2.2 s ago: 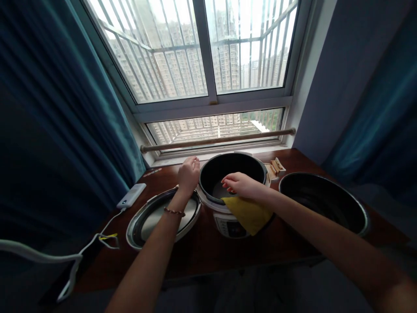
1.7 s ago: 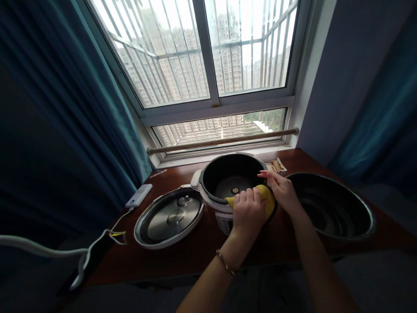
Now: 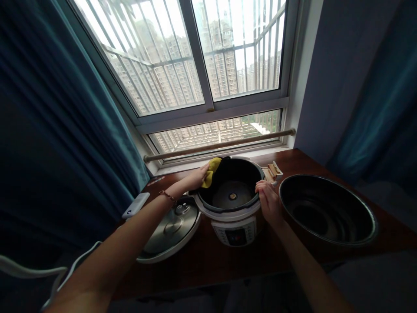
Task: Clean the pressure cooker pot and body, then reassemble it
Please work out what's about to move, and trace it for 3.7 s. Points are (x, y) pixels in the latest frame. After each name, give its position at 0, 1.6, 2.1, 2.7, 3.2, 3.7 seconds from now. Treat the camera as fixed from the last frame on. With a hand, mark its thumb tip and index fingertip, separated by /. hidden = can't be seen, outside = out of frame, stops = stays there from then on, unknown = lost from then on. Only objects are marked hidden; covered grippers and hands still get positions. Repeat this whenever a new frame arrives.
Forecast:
yellow cleaning cloth: (212, 171) hidden hidden hidden (214, 181) (238, 164)
right hand: (262, 191)/(257, 195) (262, 191)/(256, 195) (261, 192)/(256, 195) (260, 191)/(256, 195) (242, 165)/(243, 167) (235, 155)/(236, 156)

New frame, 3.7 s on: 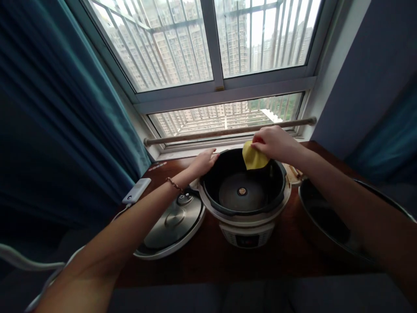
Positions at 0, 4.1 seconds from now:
yellow cleaning cloth: (255, 156) (249, 185)
right hand: (253, 144)/(253, 146) (250, 190)/(256, 185)

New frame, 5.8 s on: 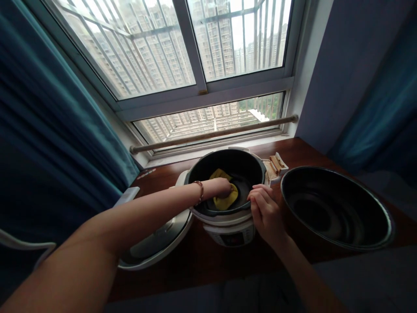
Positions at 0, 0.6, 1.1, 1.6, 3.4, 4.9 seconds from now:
yellow cleaning cloth: hidden hidden (224, 165) (206, 193) (228, 166) (252, 194)
right hand: (254, 200)/(247, 204) (253, 201)/(247, 205) (253, 202)/(248, 205) (253, 202)/(248, 206) (215, 162)/(217, 163) (249, 188)/(250, 184)

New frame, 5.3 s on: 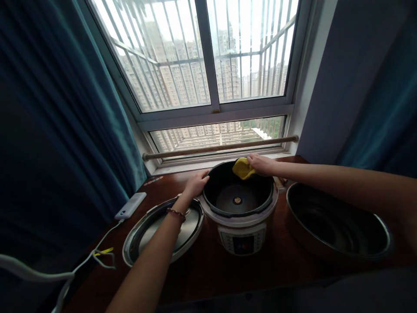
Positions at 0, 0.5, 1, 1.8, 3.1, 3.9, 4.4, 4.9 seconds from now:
yellow cleaning cloth: (243, 169) (231, 166) (231, 177) (230, 210) (218, 172) (231, 223) (243, 232) (220, 248)
left hand: (209, 177)/(213, 171) (210, 177)/(213, 172) (210, 177)/(213, 172) (246, 222)/(248, 213) (215, 175)/(219, 173) (238, 238)/(242, 218) (246, 246)/(255, 227) (210, 260)/(216, 240)
right hand: (252, 164)/(249, 164) (240, 163)/(239, 162) unknown

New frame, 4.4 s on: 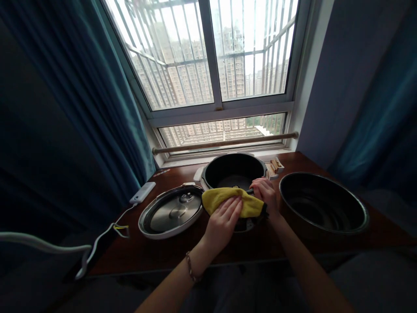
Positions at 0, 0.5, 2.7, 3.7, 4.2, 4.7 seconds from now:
yellow cleaning cloth: (233, 202) (216, 220) (249, 248) stops
inner pot with black interior: (323, 204) (323, 204) (323, 204) (348, 191) (265, 122) (228, 145)
left hand: (237, 216)/(244, 202) (208, 230)/(213, 214) (289, 203)/(289, 211) (309, 185)/(302, 191) (222, 114)/(217, 123) (195, 139)/(194, 142)

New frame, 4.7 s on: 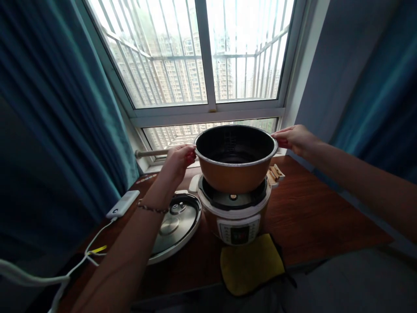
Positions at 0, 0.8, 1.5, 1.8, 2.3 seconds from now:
inner pot with black interior: (236, 156) (235, 171) (235, 180) stops
left hand: (197, 148)/(195, 151) (203, 166)/(201, 169) (207, 179)/(204, 184) (208, 182)/(203, 188) (208, 185)/(202, 191)

